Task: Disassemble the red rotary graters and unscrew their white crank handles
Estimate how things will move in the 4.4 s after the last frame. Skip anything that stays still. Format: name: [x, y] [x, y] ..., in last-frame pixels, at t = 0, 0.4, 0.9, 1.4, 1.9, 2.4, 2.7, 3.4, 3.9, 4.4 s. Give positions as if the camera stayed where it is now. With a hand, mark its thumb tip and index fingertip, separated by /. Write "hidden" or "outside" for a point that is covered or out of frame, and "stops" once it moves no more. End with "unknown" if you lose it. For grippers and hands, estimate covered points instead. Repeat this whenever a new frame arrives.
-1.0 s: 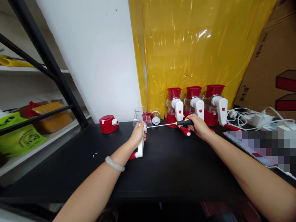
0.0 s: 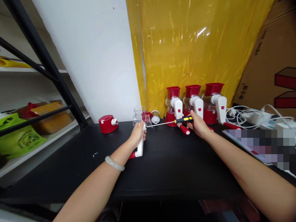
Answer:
right hand: [173, 113]/[174, 121] [171, 118]/[174, 121] [173, 114]/[173, 120] [170, 118]/[173, 120] [169, 118]/[172, 122] [170, 120]/[172, 121] [171, 117]/[171, 122] stops

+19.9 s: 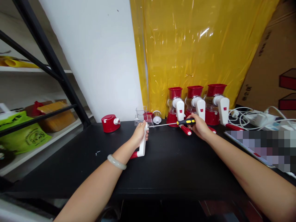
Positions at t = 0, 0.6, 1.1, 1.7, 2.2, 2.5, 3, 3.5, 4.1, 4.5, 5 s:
right hand: [174, 114]/[173, 121] [171, 117]/[173, 120] [173, 116]/[172, 123] [172, 119]/[173, 121] [170, 119]/[172, 121] [171, 120]/[172, 122] [170, 122]/[171, 124] [171, 119]/[170, 125] [169, 122]/[170, 124] [171, 119]/[170, 124] [169, 121]/[171, 124]

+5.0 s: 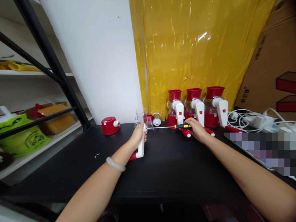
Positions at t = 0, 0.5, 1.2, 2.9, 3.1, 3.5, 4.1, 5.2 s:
right hand: [169, 123]/[170, 126] [169, 122]/[170, 126] [169, 124]/[170, 125] [171, 122]/[172, 121] [171, 123]/[172, 121] [176, 118]/[171, 123] [170, 120]/[172, 121] [172, 121]/[173, 122]

